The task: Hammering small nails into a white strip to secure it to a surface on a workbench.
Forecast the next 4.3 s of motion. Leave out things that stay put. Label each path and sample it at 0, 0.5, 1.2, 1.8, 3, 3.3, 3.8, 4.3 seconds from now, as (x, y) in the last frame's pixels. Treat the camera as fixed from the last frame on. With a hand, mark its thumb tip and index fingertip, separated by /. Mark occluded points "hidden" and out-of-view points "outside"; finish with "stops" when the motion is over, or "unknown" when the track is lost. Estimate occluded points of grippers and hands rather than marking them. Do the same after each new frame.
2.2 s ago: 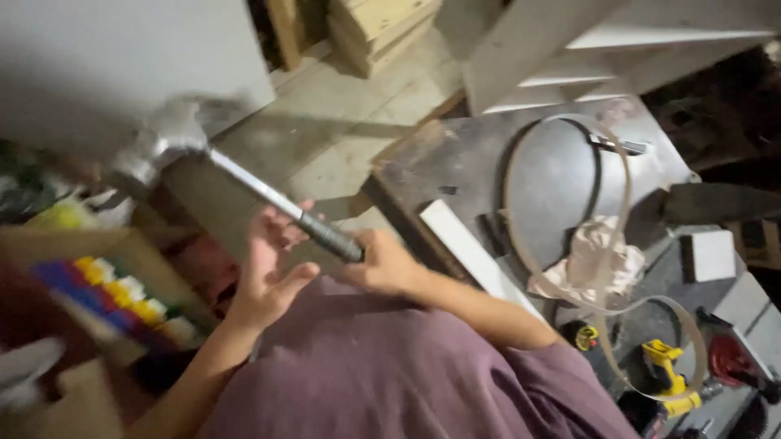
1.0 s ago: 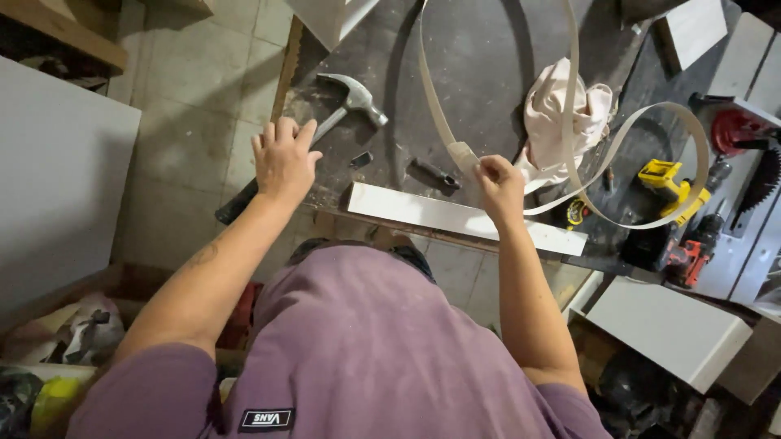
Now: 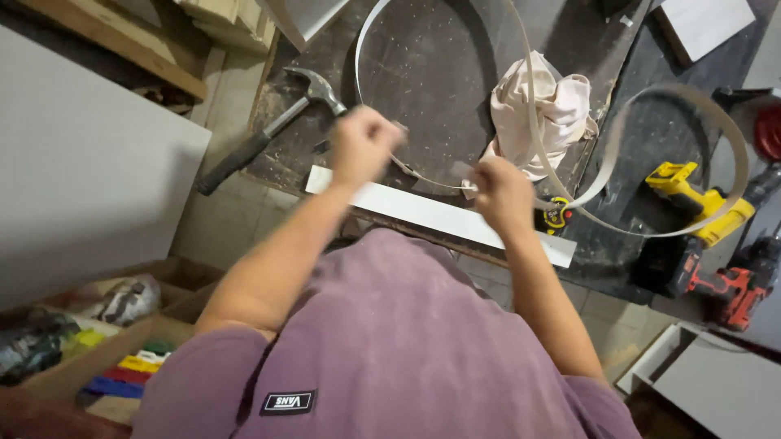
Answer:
long coiled white edge banding strip: (536, 122) (493, 122) (456, 123) (467, 120) (474, 134) (479, 138) (427, 118) (344, 115)
dark metal hole punch: (408, 169) (408, 169) (408, 169) (408, 169) (307, 175) (311, 177) (332, 191) (344, 193)
small scrap of white tape: (398, 129) (321, 146) stops
left hand: (395, 128)/(392, 134) (316, 133)/(315, 123) (346, 188)/(340, 195) (362, 170)/(369, 156) (313, 180)/(308, 174) (320, 182)/(318, 176) (312, 190)/(304, 161) (311, 204)/(306, 194)
right hand: (473, 176)/(474, 173) (448, 185)/(449, 181) (362, 209)/(355, 199) (362, 210)/(356, 197) (350, 199)/(340, 195) (345, 199)/(343, 197) (338, 192)/(332, 182) (332, 191)/(329, 178)

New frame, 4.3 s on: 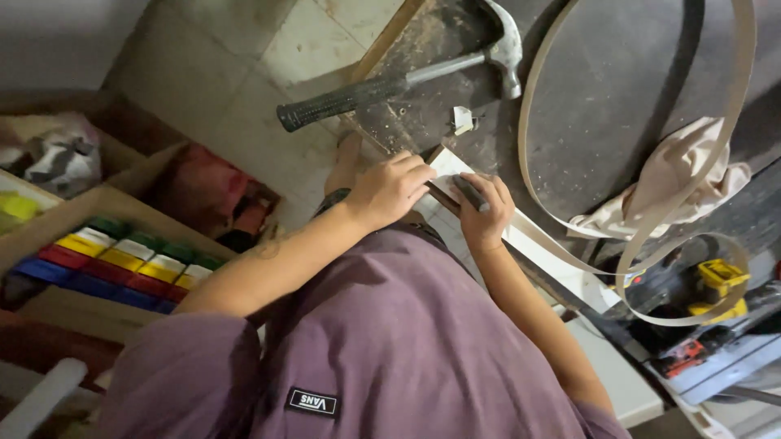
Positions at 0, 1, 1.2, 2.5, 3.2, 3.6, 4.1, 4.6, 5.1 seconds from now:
claw hammer with black grip: (415, 77) (415, 77) (415, 77) (415, 77) (415, 77) (415, 77) (415, 77) (412, 81) (386, 251)
long coiled white edge banding strip: (653, 219) (641, 215) (639, 211) (657, 235) (661, 236) (647, 226) (649, 225) (669, 236) (657, 238)
dark metal hole punch: (471, 194) (476, 189) (475, 189) (464, 185) (457, 189) (468, 192) (465, 193) (449, 184) (437, 166)
left hand: (427, 190)/(430, 181) (428, 180)/(427, 193) (429, 180)/(428, 192) (498, 198)/(506, 201) (413, 169)/(412, 138) (376, 146)/(374, 124) (375, 126)/(372, 106) (389, 102)/(385, 77) (360, 290)/(357, 278)

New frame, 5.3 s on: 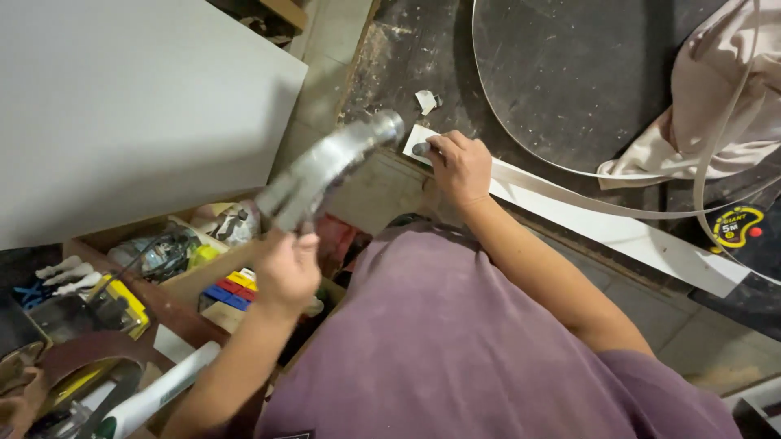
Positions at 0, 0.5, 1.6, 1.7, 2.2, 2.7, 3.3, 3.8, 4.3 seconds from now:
claw hammer with black grip: (307, 207) (351, 197) (406, 123) (414, 126) (428, 131) (393, 159) (339, 215) (429, 143) (413, 122)
dark metal hole punch: (422, 150) (423, 148) (420, 149) (425, 151) (435, 154) (431, 159) (431, 155) (439, 156) (430, 145)
left hand: (321, 225)/(309, 224) (351, 224)/(330, 214) (420, 153)/(401, 154) (417, 157)/(399, 162) (428, 160)/(418, 159) (400, 176)/(391, 174) (347, 230)/(334, 232) (444, 173)/(429, 148) (427, 146)/(407, 151)
right hand: (429, 152)/(431, 143) (429, 152)/(428, 143) (441, 156)/(445, 156) (440, 155)/(445, 154) (440, 159)/(444, 150) (434, 162)/(432, 152) (437, 161)/(436, 152) (438, 158)/(439, 154) (453, 160)/(453, 164)

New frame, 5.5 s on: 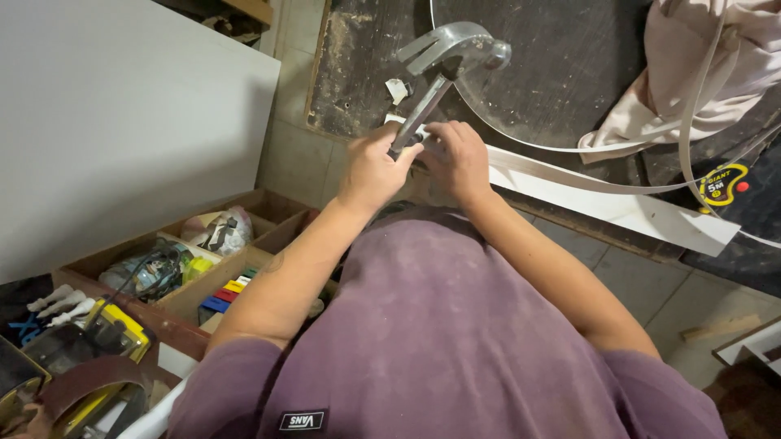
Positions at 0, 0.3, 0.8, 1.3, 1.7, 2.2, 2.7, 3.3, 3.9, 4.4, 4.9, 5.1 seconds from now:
claw hammer with black grip: (417, 118) (417, 117) (420, 118) (338, 171) (358, 205) (358, 172) (404, 108) (411, 119) (427, 125) stops
dark metal hole punch: (417, 138) (421, 140) (421, 141) (413, 142) (413, 142) (413, 141) (407, 137) (419, 146) (427, 147) stops
left hand: (421, 143)/(408, 142) (420, 140)/(410, 137) (420, 143)/(410, 135) (338, 199)/(321, 194) (355, 229)/(334, 228) (381, 201)/(349, 206) (416, 140)/(392, 143) (422, 149)/(413, 141) (428, 152)/(420, 147) (429, 150)/(420, 148) (433, 153)/(423, 147) (435, 154)/(422, 148)
right hand: (421, 150)/(426, 131) (421, 140)/(422, 131) (420, 140)/(424, 135) (420, 140)/(418, 131) (422, 139)/(419, 134) (420, 142)/(418, 133) (443, 158)/(438, 154) (448, 152)/(440, 152) (447, 151)/(439, 150) (449, 151)/(440, 150) (425, 153)/(427, 135) (429, 152)/(428, 144)

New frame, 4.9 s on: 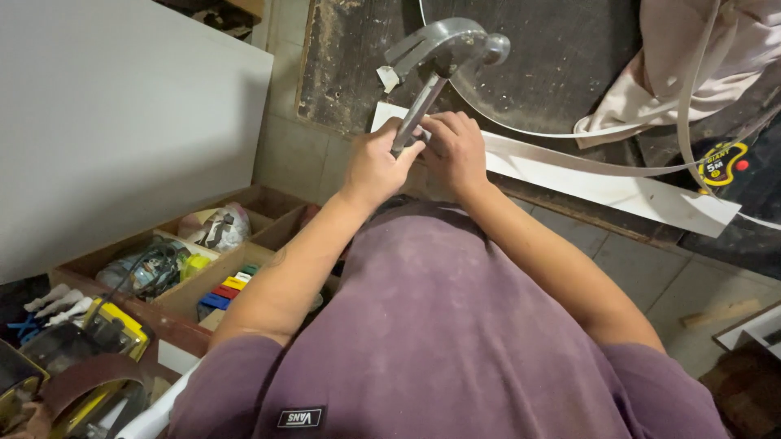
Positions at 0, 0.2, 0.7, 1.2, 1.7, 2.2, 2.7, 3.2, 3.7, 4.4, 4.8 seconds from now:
claw hammer with black grip: (416, 112) (421, 113) (311, 187) (352, 208) (420, 115) (383, 95) (407, 98) (420, 109) (422, 106) (314, 200) (384, 133)
dark metal hole punch: (421, 134) (423, 135) (412, 142) (421, 138) (427, 136) (402, 125) (413, 131) (421, 133) (423, 132) (411, 136) (411, 132)
left hand: (425, 141)/(414, 135) (426, 141)/(413, 136) (314, 215)/(304, 208) (348, 227)/(338, 236) (427, 142)/(412, 133) (405, 128)/(392, 123) (418, 131)/(407, 127) (427, 135)/(402, 135) (436, 141)/(413, 128) (331, 228)/(309, 232) (413, 168)/(379, 152)
right hand: (418, 142)/(419, 124) (421, 142)/(420, 132) (420, 142)/(416, 134) (421, 139)/(417, 132) (429, 144)/(426, 128) (444, 164)/(432, 145) (443, 160)/(432, 145) (433, 156)/(429, 143) (416, 136)/(418, 127) stops

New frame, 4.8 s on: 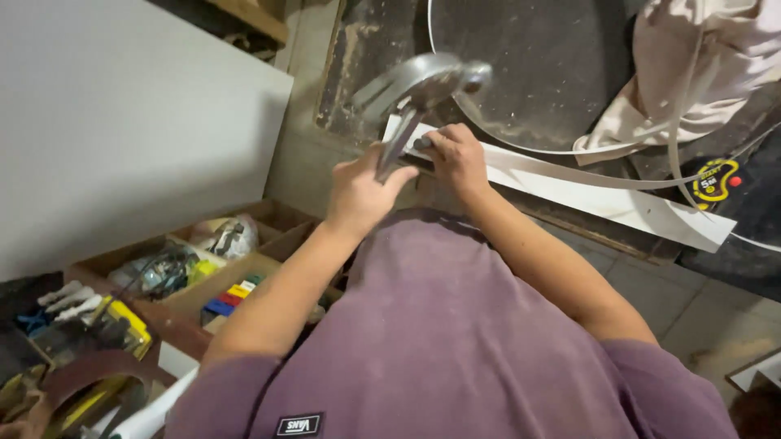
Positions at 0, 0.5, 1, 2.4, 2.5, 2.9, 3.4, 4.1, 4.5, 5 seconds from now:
claw hammer with black grip: (398, 138) (424, 112) (427, 123) (314, 200) (309, 225) (371, 203) (441, 130) (407, 111) (418, 113) (424, 108)
dark metal hole punch: (422, 144) (428, 141) (432, 151) (430, 153) (432, 151) (430, 151) (441, 149) (415, 138) (423, 140) (425, 139)
left hand: (423, 171)/(392, 156) (429, 144)/(417, 138) (435, 157)/(424, 150) (316, 227)/(318, 227) (319, 240)/(325, 241) (370, 228)/(350, 225) (448, 156)/(431, 152) (415, 141)/(405, 138) (421, 144)/(410, 143) (432, 138)/(418, 139)
right hand: (424, 148)/(426, 138) (452, 160)/(450, 151) (460, 159)/(448, 151) (430, 158)/(433, 147) (430, 156)/(431, 147) (434, 156)/(431, 147) (444, 156)/(442, 149) (445, 167)/(440, 153) stops

